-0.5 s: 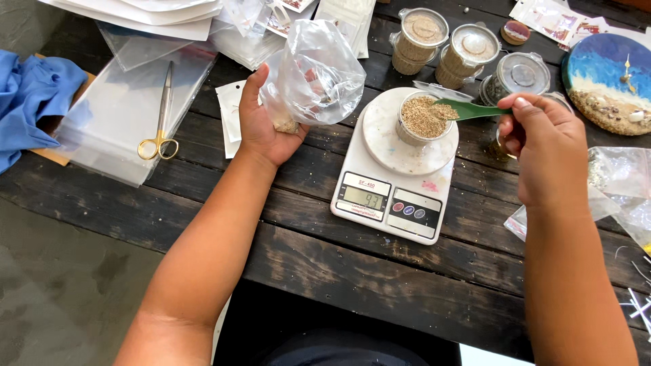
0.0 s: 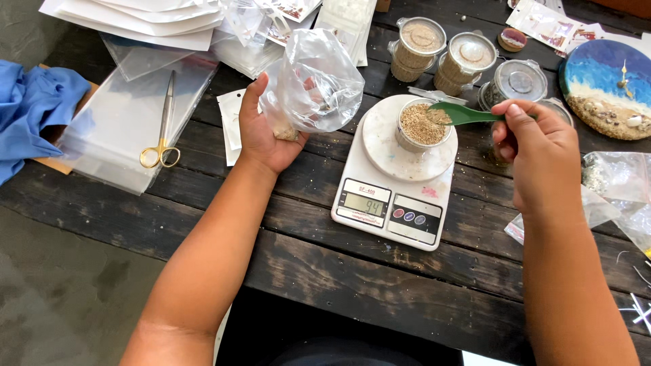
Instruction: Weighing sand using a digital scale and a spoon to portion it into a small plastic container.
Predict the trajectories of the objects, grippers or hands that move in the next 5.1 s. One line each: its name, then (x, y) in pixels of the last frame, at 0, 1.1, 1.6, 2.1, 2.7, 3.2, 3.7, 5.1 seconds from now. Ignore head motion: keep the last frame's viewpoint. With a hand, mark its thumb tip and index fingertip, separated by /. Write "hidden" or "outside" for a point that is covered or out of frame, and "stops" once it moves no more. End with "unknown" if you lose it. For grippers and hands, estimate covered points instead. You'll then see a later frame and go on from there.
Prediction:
green plastic spoon: (464, 115) (469, 125) (439, 141) (383, 113) hidden hidden (382, 125) (453, 144)
clear plastic bag of sand: (312, 86) (311, 86) (319, 90) (352, 124) (358, 144) (354, 147) (352, 137) (321, 96)
left hand: (266, 76)/(299, 71) (265, 77)/(299, 71) (270, 79)/(308, 74) (309, 113)/(344, 99) (337, 141)/(365, 127) (331, 130)/(361, 129) (308, 104)/(351, 105) (287, 88)/(310, 79)
right hand: (513, 108)/(496, 112) (517, 115)/(505, 118) (496, 125)/(480, 132) (411, 113)/(388, 115) (376, 148)/(373, 178) (389, 144)/(390, 156) (427, 118)/(409, 121) (501, 151)/(491, 147)

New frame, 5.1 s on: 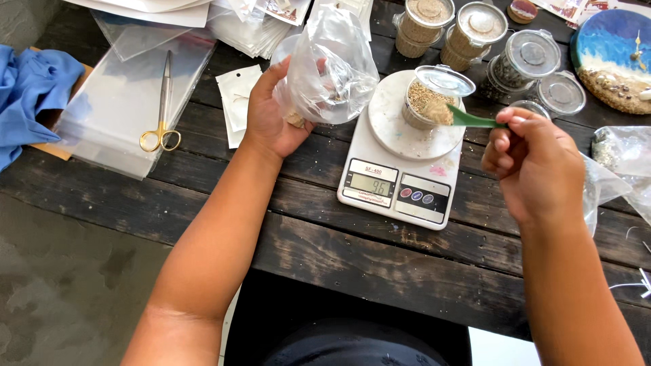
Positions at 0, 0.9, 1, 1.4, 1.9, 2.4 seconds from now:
green plastic spoon: (464, 119) (473, 94) stops
right hand: (515, 124)/(504, 120) (518, 100)/(507, 98) stops

